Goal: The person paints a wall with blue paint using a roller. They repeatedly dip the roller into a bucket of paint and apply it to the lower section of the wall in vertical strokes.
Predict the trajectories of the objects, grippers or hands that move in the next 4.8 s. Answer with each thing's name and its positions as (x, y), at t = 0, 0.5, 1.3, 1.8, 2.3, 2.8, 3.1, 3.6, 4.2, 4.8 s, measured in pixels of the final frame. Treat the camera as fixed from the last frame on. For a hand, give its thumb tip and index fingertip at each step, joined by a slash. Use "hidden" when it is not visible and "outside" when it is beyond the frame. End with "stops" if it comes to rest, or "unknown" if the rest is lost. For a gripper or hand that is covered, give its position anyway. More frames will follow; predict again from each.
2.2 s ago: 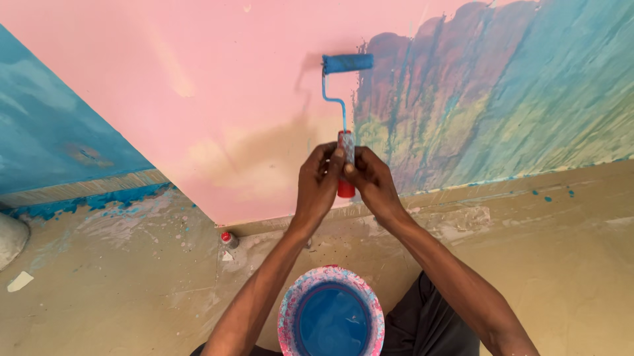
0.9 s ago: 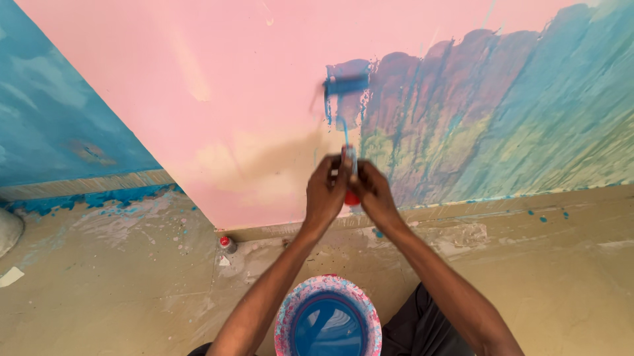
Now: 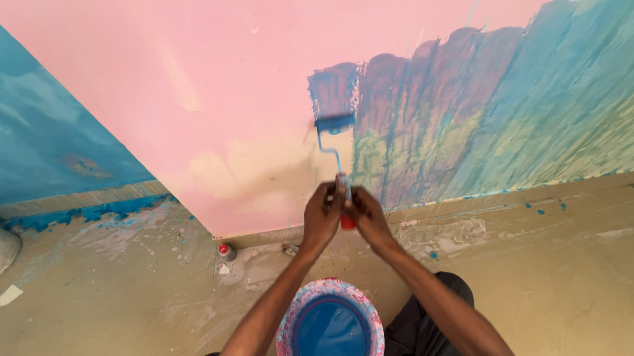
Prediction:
small paint roller with red handle: (340, 172) (350, 166) (339, 167) (344, 178) (352, 163) (351, 176) (352, 167) (373, 168) (391, 182) (382, 198)
left hand: (343, 189)/(342, 186) (353, 180)/(351, 179) (340, 181)/(341, 179) (345, 191)/(343, 190) (352, 178)/(350, 178) (351, 192)/(350, 190) (355, 184)/(352, 181) (375, 184)/(372, 181) (394, 196)/(391, 194) (385, 211)/(382, 205)
right hand: (343, 201)/(339, 193) (353, 191)/(349, 185) (342, 191)/(339, 185) (346, 200)/(343, 196) (357, 189)/(353, 184) (357, 201)/(353, 195) (357, 194)/(354, 188) (376, 196)/(374, 190) (394, 207)/(392, 200) (385, 221)/(382, 213)

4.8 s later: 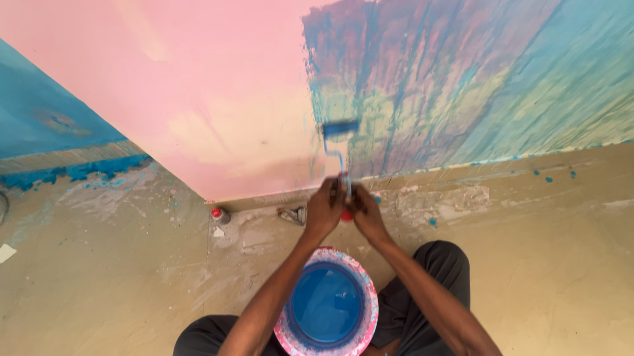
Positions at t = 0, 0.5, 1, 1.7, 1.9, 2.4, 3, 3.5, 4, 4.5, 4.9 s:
small paint roller with red handle: (343, 170) (349, 190) (348, 178) (353, 184) (353, 200) (362, 195) (363, 207) (361, 193) (359, 188) (356, 196) (358, 180)
left hand: (344, 187)/(342, 179) (353, 201)/(348, 200) (351, 188)/(345, 189) (357, 203)/(350, 191) (361, 218)/(350, 212) (371, 209)/(358, 203) (372, 218)/(360, 217) (369, 206)/(356, 200) (368, 198)/(354, 195) (367, 207)/(353, 208) (368, 191)/(353, 187)
right hand: (346, 199)/(343, 188) (349, 213)/(347, 203) (349, 201)/(347, 189) (358, 207)/(352, 194) (357, 219)/(352, 211) (363, 212)/(360, 206) (363, 220)/(363, 223) (361, 209)/(360, 205) (360, 204)/(359, 199) (356, 210)/(359, 212) (360, 198)/(359, 193)

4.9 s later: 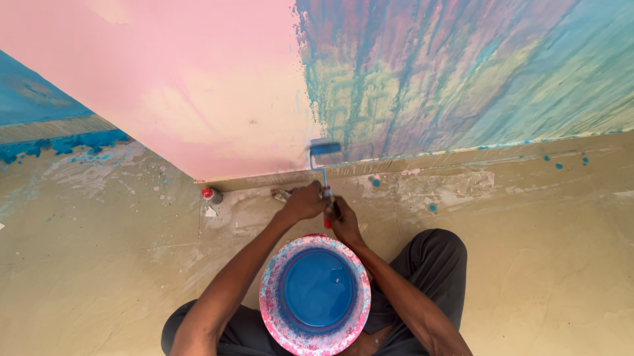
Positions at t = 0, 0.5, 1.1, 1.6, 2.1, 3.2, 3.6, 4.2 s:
small paint roller with red handle: (326, 185) (328, 193) (322, 178) (313, 174) (278, 155) (186, 155) (182, 200) (213, 251)
left hand: (335, 198)/(321, 192) (338, 202)/(324, 200) (328, 194)/(317, 187) (318, 192)/(305, 184) (273, 180)/(267, 172) (180, 193)/(166, 191) (183, 238)/(163, 225) (209, 278)/(197, 264)
right hand: (325, 205)/(326, 199) (326, 210)/(329, 211) (321, 198)/(321, 190) (311, 197)/(310, 188) (279, 191)/(280, 178) (205, 208)/(207, 182) (193, 236)/(196, 211) (222, 281)/(228, 267)

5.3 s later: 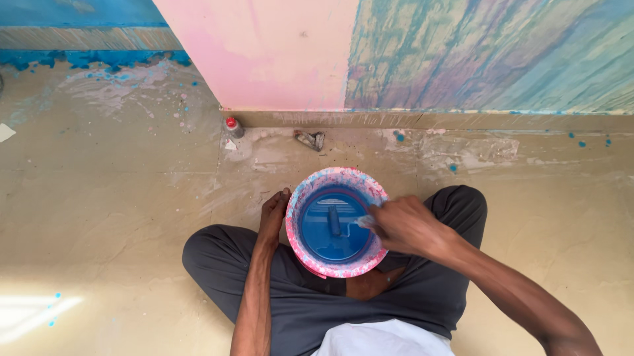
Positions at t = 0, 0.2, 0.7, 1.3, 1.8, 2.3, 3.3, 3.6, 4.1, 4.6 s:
small paint roller with red handle: (361, 222) (343, 237) (356, 260) (382, 245) (377, 232) (394, 253) (407, 234) (348, 237) (337, 257) (391, 302)
left hand: (287, 187)/(298, 200) (278, 204)/(292, 214) (272, 217)/(289, 224) (292, 182)/(302, 194) (272, 182)/(284, 189) (286, 205)/(299, 213) (258, 193)/(277, 201) (251, 193)/(271, 202) (155, 299)/(153, 271) outside
right hand: (373, 229)/(382, 221) (354, 243)/(360, 238) (378, 278)/(380, 262) (409, 268)/(400, 260) (389, 254)/(397, 238) (413, 276)/(423, 269) (410, 267)/(430, 254) (373, 260)/(374, 248) (360, 279)/(363, 266) (409, 340)/(416, 325)

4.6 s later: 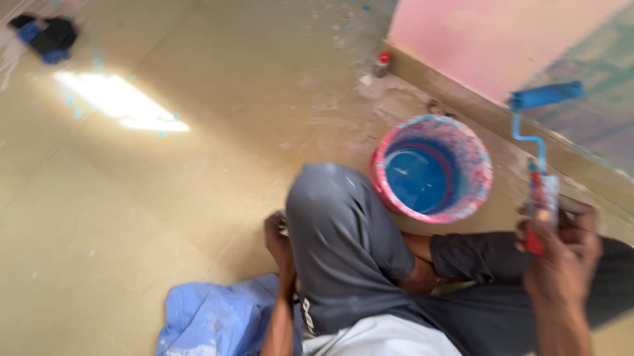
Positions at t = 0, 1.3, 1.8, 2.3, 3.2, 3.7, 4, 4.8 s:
small paint roller with red handle: (541, 166) (453, 76) (430, 15) outside outside outside outside outside
left hand: (290, 213)/(284, 212) (304, 135)/(298, 137) (309, 43)/(306, 45) outside outside outside outside outside
right hand: (537, 214)/(550, 208) (471, 75)/(473, 75) (446, 15)/(448, 10) outside outside outside outside outside

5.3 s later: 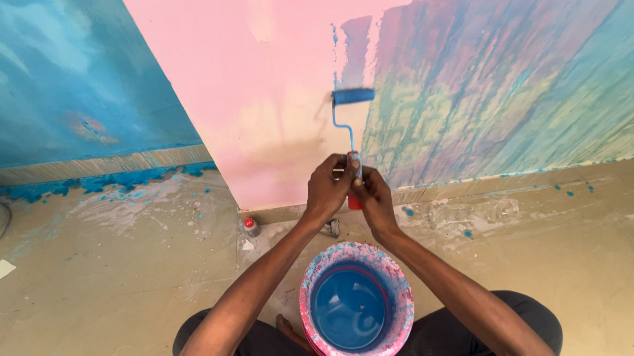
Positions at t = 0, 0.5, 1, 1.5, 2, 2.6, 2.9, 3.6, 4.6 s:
small paint roller with red handle: (353, 150) (356, 129) (363, 100) (360, 100) (352, 135) (345, 165) (349, 107) (354, 131) (360, 167)
left hand: (358, 159)/(353, 160) (362, 140)/(356, 144) (367, 115)/(361, 120) (362, 115)/(357, 118) (356, 148)/(349, 151) (349, 174)/(345, 176) (349, 126)/(345, 125) (355, 147)/(349, 147) (366, 174)/(359, 176)
right hand: (355, 175)/(350, 167) (358, 160)/(353, 153) (367, 136)/(362, 129) (363, 137)/(360, 130) (352, 168)/(351, 159) (345, 191)/(343, 185) (352, 146)/(349, 138) (355, 165)/(353, 156) (361, 193)/(358, 185)

